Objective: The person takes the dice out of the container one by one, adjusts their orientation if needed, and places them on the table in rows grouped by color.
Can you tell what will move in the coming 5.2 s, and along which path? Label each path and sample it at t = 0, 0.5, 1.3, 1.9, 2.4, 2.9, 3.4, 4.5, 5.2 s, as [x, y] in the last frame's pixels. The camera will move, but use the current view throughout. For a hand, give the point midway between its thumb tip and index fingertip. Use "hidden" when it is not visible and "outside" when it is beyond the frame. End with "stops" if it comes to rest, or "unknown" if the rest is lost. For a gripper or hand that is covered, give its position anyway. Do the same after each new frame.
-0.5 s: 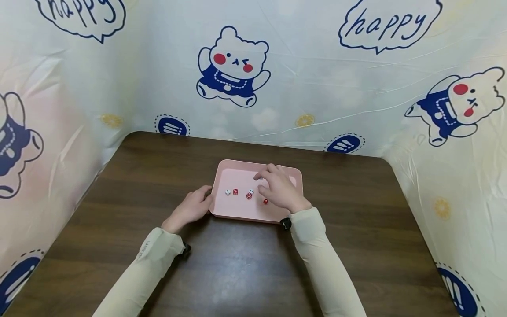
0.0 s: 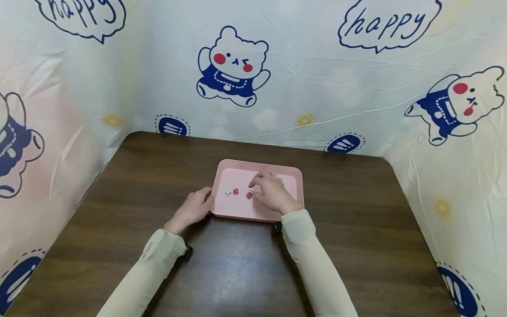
right hand: [245, 191] [243, 192] [243, 193] [244, 194] [244, 194] [244, 194] [244, 194] [241, 196] [237, 198]

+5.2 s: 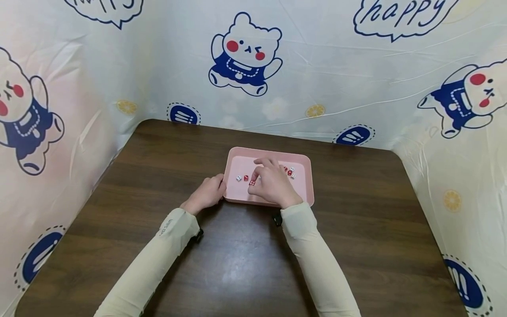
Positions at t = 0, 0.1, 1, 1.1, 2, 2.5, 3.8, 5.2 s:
red die with white pips: [253, 182] [251, 183] [242, 190] [240, 191] [234, 207] [232, 212] stops
right hand: [246, 186] [246, 186] [236, 193] [234, 194] [227, 209] [224, 215] [224, 216] [222, 208]

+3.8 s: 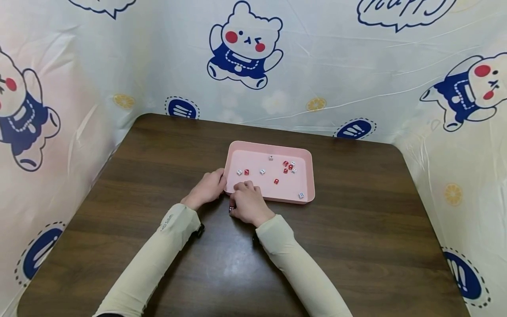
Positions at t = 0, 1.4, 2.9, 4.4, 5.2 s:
right hand: [224, 211] [222, 204] [242, 173] [240, 176] [240, 177]

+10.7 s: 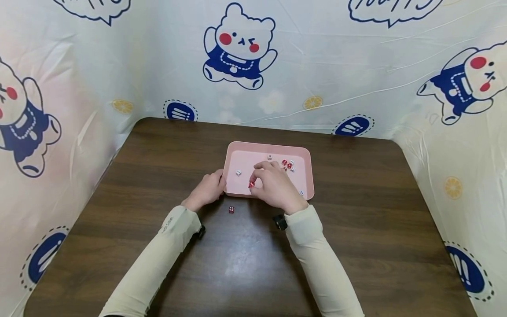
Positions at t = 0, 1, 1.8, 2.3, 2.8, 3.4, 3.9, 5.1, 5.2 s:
red die with white pips: [251, 185] [249, 200] [247, 207] [247, 209] stops
right hand: [245, 188] [240, 202] [239, 208] stops

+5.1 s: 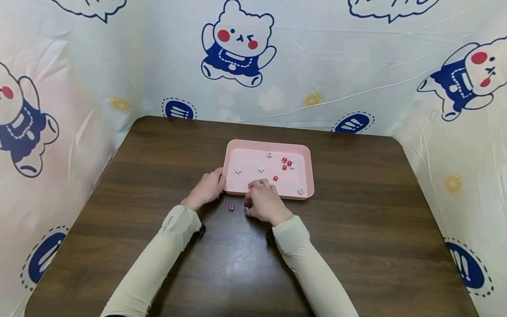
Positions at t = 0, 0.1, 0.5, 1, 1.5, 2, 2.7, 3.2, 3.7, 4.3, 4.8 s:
right hand: [239, 210] [238, 210] [237, 204] [250, 187] [264, 174] [271, 171] [270, 175] [270, 179] stops

